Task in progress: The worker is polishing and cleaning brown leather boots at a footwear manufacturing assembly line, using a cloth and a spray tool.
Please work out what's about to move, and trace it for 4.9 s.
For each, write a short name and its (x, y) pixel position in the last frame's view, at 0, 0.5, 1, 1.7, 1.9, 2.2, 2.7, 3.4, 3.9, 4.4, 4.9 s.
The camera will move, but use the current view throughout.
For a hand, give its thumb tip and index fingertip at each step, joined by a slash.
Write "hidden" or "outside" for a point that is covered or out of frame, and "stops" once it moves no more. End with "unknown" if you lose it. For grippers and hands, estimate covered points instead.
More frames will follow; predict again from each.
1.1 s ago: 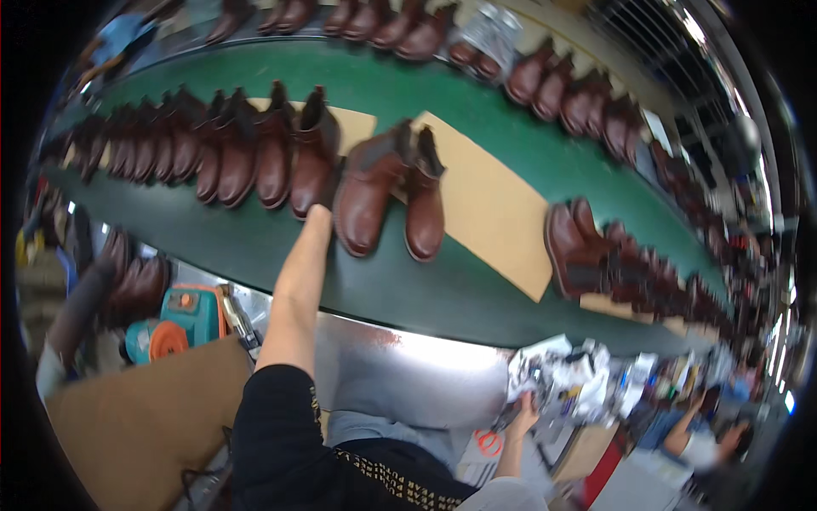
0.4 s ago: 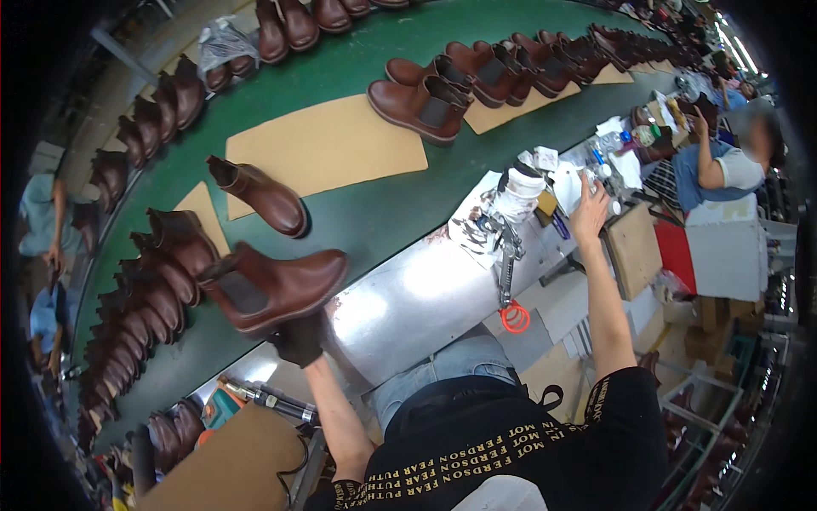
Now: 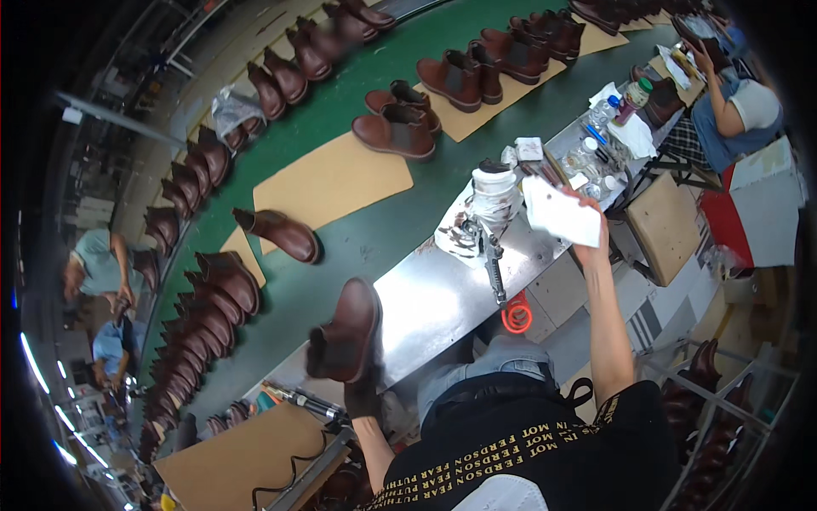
brown leather boot: (347, 332) (354, 348) (366, 329) (360, 336) (362, 338) (351, 328) (347, 322) (347, 322) (347, 321) (355, 317) (360, 331)
white cloth: (559, 212) (573, 177) (573, 196) (471, 215) (409, 334) (371, 360) (368, 360) (370, 354) (373, 354) (372, 356) (399, 343)
left hand: (362, 373)/(359, 360) (323, 400)/(319, 393) (352, 330)/(369, 325) (308, 356)/(342, 338) (317, 357)/(345, 342) (320, 356)/(346, 344) (326, 352)/(349, 359) (323, 346)/(351, 360) (327, 348)/(351, 356) (349, 351)/(347, 349) (326, 350)/(354, 358)
right hand: (585, 207)/(582, 201) (584, 150)/(583, 140) (568, 166)/(570, 147) (488, 219)/(470, 191) (401, 325)/(380, 316) (360, 350)/(338, 344) (352, 353)/(338, 349) (355, 352)/(342, 345) (356, 352)/(343, 344) (360, 349)/(346, 344) (384, 333)/(376, 323)

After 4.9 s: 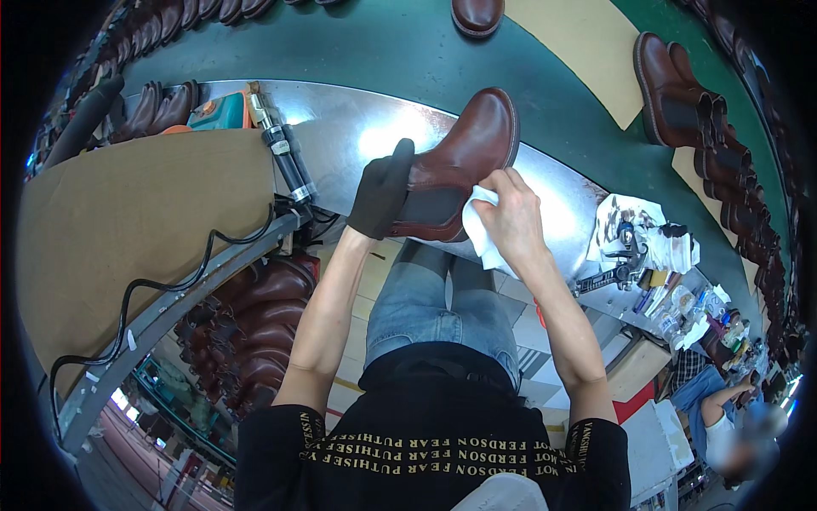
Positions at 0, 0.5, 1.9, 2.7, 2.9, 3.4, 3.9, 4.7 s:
brown leather boot: (457, 166) (468, 151) (513, 62) (448, 1) outside outside outside outside
white cloth: (483, 230) (451, 222) (669, 315) (669, 315) (669, 315) (669, 315) hidden hidden
spray gun with white cup: (643, 254) (643, 254) (624, 205) (633, 154) (645, 235) (638, 261) (644, 249) (616, 238)
left hand: (407, 144)/(415, 180) (404, 142)/(421, 168) (425, 43)/(457, 44) outside outside outside (501, 19)/(483, 11) (374, 284)/(367, 282)
right hand: (480, 201)/(488, 186) (454, 181)/(458, 179) (550, 275)/(566, 247) (567, 202)/(578, 189) (592, 257)/(596, 250) (596, 278)/(599, 274) (606, 266)/(606, 263) (622, 264)/(628, 261)

